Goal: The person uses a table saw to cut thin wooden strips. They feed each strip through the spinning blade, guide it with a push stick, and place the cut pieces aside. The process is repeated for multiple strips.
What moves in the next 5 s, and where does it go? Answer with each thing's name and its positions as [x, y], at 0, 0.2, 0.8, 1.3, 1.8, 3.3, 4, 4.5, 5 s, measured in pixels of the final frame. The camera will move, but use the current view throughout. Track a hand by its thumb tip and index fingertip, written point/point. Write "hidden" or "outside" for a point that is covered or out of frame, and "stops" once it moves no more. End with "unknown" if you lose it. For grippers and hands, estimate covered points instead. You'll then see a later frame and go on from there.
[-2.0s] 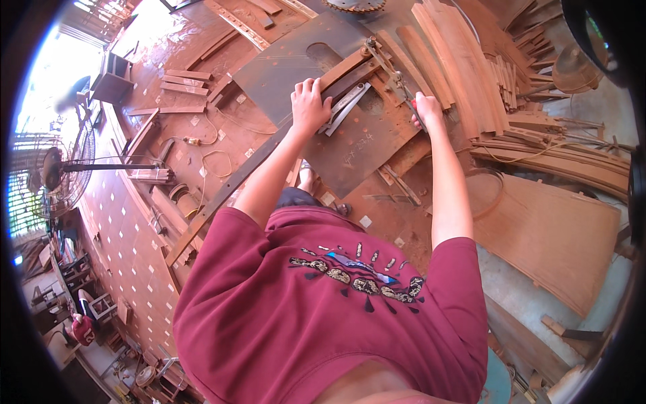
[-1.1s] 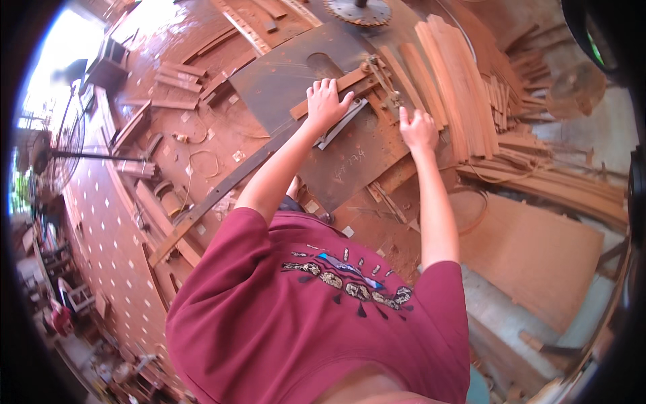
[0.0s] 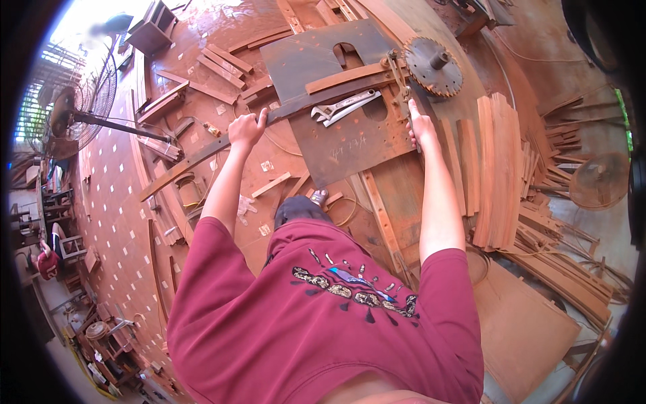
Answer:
sliding metal saw table with long fence and clamp: [341, 98] [338, 90] [340, 72] [343, 83] [359, 110] [350, 113] [338, 76] [337, 75] [340, 81]
short curved wooden strip: [345, 77] [343, 68] [342, 48] [345, 58] [364, 84] [356, 87] [342, 53] stops
left hand: [266, 111]/[254, 125] [263, 102]/[251, 117] [258, 86]/[246, 100] [265, 91]/[252, 106] [281, 118]/[265, 132] [267, 126]/[254, 138] [259, 88]/[249, 100] [258, 84]/[249, 97] [262, 89]/[252, 102]
right hand: [411, 101]/[411, 129] [408, 92]/[409, 120] [410, 71]/[411, 101] [410, 82]/[412, 110] [429, 113]/[429, 139] [418, 141]/[423, 145] [405, 97]/[408, 104] [404, 91]/[405, 100] [409, 96]/[412, 108]

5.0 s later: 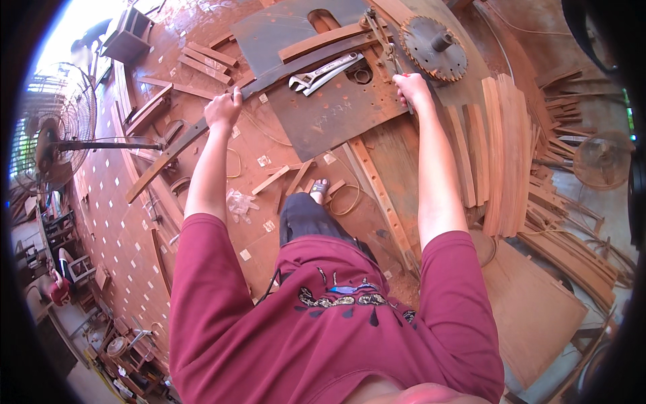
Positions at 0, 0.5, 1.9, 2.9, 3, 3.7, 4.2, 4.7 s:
sliding metal saw table with long fence and clamp: [319, 71] [336, 98] [327, 106] [307, 66] [308, 64] [331, 89] [356, 121] [360, 123]
short curved wooden strip: [320, 40] [336, 69] [328, 75] [306, 38] [307, 37] [332, 61] [359, 93] [363, 96]
left hand: [238, 89]/[231, 104] [253, 118]/[244, 131] [241, 128]/[235, 140] [225, 90]/[221, 103] [226, 88]/[222, 102] [249, 108]/[240, 123] [280, 139]/[271, 151] [284, 145]/[274, 156]
right hand: [395, 79]/[399, 91] [410, 108]/[413, 119] [405, 114]/[409, 119] [385, 70]/[392, 74] [386, 69]/[394, 72] [409, 96]/[414, 98] [428, 128]/[435, 131] [430, 131]/[435, 135]

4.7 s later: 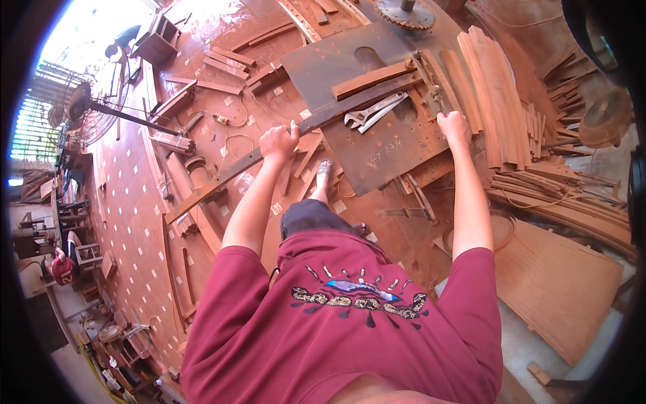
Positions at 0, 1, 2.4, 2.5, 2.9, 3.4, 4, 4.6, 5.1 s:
sliding metal saw table with long fence and clamp: [369, 105] [343, 84] [330, 52] [329, 53] [328, 51] [328, 54] [351, 90] [363, 114] [344, 86]
short curved wooden strip: [371, 79] [342, 58] [331, 28] [330, 29] [328, 27] [328, 29] [352, 66] [365, 88] [345, 59]
left hand: [295, 123]/[285, 136] [263, 106]/[255, 120] [253, 73]/[247, 88] [252, 74]/[246, 88] [252, 72]/[246, 84] [251, 74]/[245, 88] [270, 111]/[263, 125] [277, 139]/[271, 150] [261, 113]/[255, 127]
right hand: [440, 115]/[446, 122] [419, 96]/[427, 103] [406, 61]/[414, 71] [404, 62]/[413, 71] [401, 60]/[405, 67] [400, 63]/[405, 73] [422, 108]/[426, 116] [438, 135]/[444, 143] [427, 104]/[433, 113]

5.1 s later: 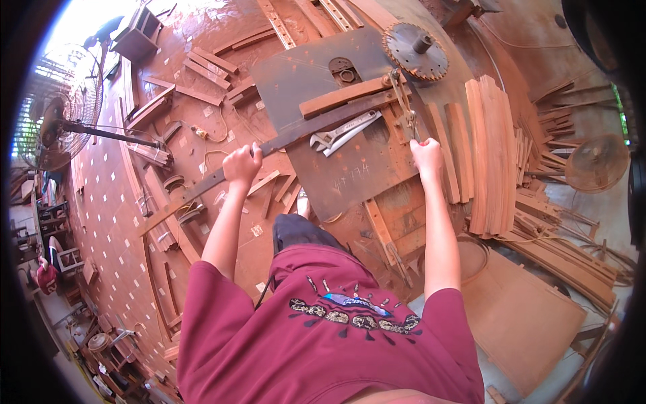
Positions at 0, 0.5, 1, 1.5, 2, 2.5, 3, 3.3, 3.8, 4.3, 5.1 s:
sliding metal saw table with long fence and clamp: [339, 122] [321, 94] [316, 98] [329, 100] [330, 115] [340, 145] [348, 145] [343, 141] [326, 98] [318, 85] [344, 119]
short curved wooden strip: [342, 96] [324, 67] [319, 71] [333, 73] [333, 89] [342, 118] [351, 117] [348, 115] [329, 70] [320, 59] [347, 91]
left hand: [255, 144]/[248, 157] [238, 112]/[232, 126] [234, 119]/[228, 131] [250, 111]/[243, 118] [257, 122]/[246, 151] [268, 155]/[257, 182] [270, 171]/[257, 178] [266, 165]/[253, 174] [253, 113]/[238, 126] [248, 99]/[236, 112] [273, 126]/[257, 142]
right hand: [413, 143]/[418, 149] [396, 111]/[397, 122] [394, 118]/[396, 130] [399, 119]/[402, 122] [396, 133]/[400, 136] [408, 164]/[408, 169] [429, 169]/[439, 163] [424, 166]/[433, 161] [400, 113]/[408, 115] [389, 98]/[393, 103] [407, 140]/[416, 140]

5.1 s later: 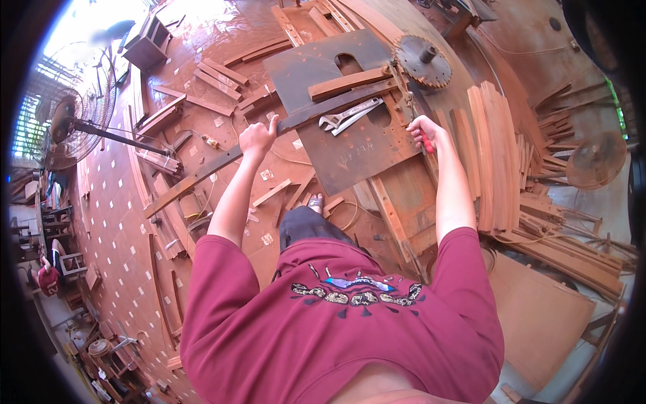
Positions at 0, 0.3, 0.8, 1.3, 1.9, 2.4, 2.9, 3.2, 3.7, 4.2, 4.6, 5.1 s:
sliding metal saw table with long fence and clamp: [345, 109] [353, 128] [363, 143] [362, 131] [335, 95] [325, 76] [328, 89] [340, 105] [352, 132] [351, 134] [339, 116] [332, 108]
short curved wooden strip: [347, 82] [355, 102] [365, 118] [364, 105] [336, 70] [326, 51] [328, 63] [341, 78] [353, 106] [353, 109] [339, 89] [332, 81]
left hand: [278, 117]/[262, 135] [282, 140]/[279, 136] [298, 159]/[288, 157] [299, 151]/[285, 139] [269, 106]/[259, 122] [260, 83]/[248, 98] [259, 99]/[251, 113] [271, 112]/[263, 127] [284, 140]/[276, 153] [287, 143]/[274, 136] [271, 125]/[254, 118] [266, 115]/[252, 135]
right hand: [408, 128]/[417, 127] [416, 143]/[426, 146] [430, 158]/[434, 163] [431, 146]/[437, 151] [399, 109]/[403, 118] [389, 88]/[393, 99] [392, 103]/[395, 106] [403, 124]/[406, 124] [415, 153]/[418, 155] [422, 149]/[428, 146] [414, 127]/[427, 116] [403, 124]/[412, 125]

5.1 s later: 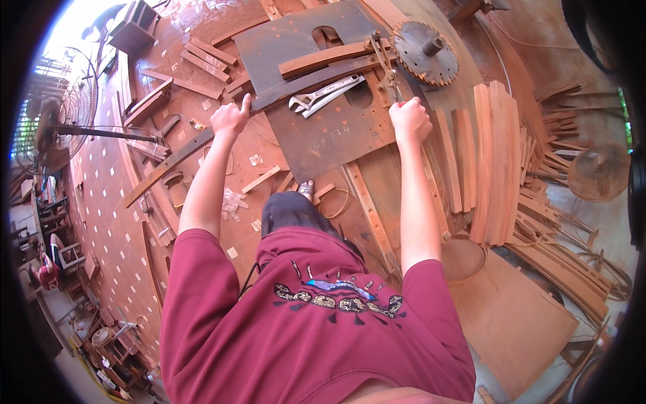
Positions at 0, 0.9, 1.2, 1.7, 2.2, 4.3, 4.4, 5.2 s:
sliding metal saw table with long fence and clamp: [322, 87] [307, 62] [305, 69] [322, 87] [335, 104] [310, 63] [309, 61] [315, 67]
short curved wooden strip: [323, 58] [305, 31] [303, 38] [321, 56] [336, 70] [310, 32] [310, 29] [316, 36]
left hand: [249, 95]/[235, 116] [231, 83]/[236, 79] [233, 79]/[225, 103] [250, 99]/[247, 106] [268, 115]/[256, 109] [235, 78]/[226, 92] [234, 77]/[225, 91] [248, 73]/[236, 91]
right hand: [401, 108]/[411, 109] [383, 76]/[379, 77] [379, 83]/[377, 83] [398, 107]/[388, 107] [411, 124]/[398, 124] [386, 73]/[395, 71] [384, 70]/[393, 69] [386, 70]/[389, 76]

